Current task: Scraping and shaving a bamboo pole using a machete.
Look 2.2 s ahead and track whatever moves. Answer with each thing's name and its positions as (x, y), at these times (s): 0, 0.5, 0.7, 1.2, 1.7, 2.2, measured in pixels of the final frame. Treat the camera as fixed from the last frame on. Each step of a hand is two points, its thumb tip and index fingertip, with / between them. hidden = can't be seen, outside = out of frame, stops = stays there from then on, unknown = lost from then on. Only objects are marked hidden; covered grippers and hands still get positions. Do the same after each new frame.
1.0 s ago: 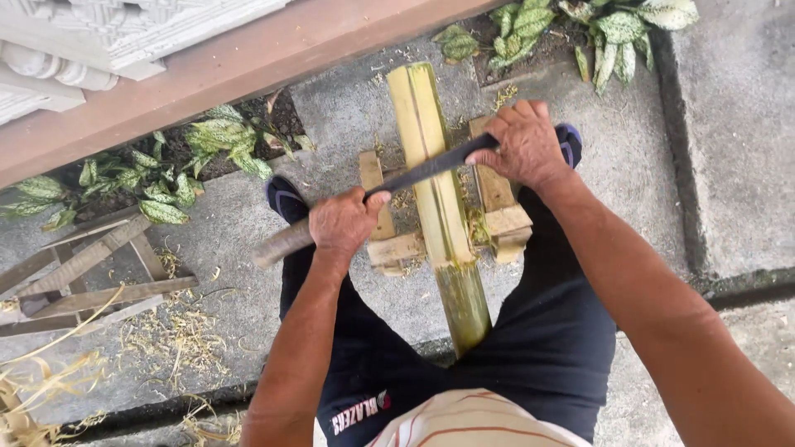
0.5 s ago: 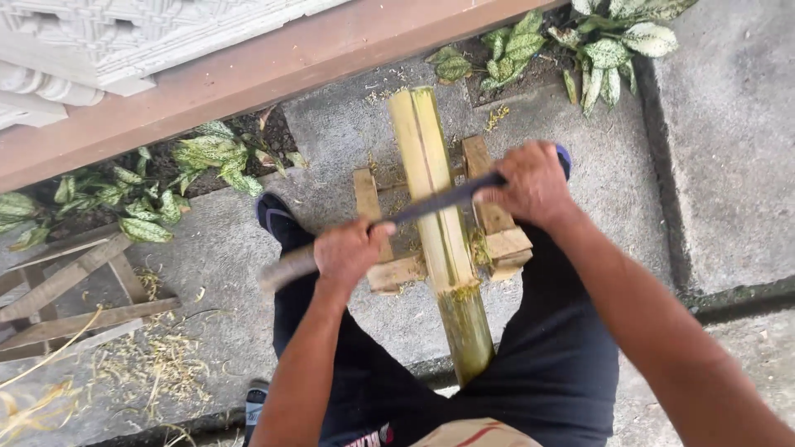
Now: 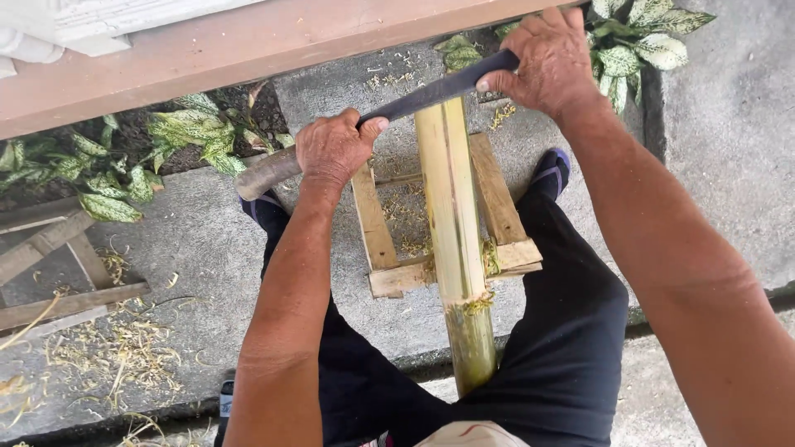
machete with dark blade and wooden handle: (388, 113) (411, 269) (410, 273) (395, 138) (391, 121) (402, 227)
left hand: (387, 125)/(358, 138) (406, 272)/(380, 277) (409, 275)/(380, 278) (396, 146)/(365, 166) (391, 139)/(359, 161) (396, 233)/(367, 241)
right hand: (479, 95)/(513, 60) (495, 257)/(523, 231) (496, 259)/(520, 232) (483, 123)/(514, 96) (483, 113)/(518, 93) (490, 218)/(514, 194)

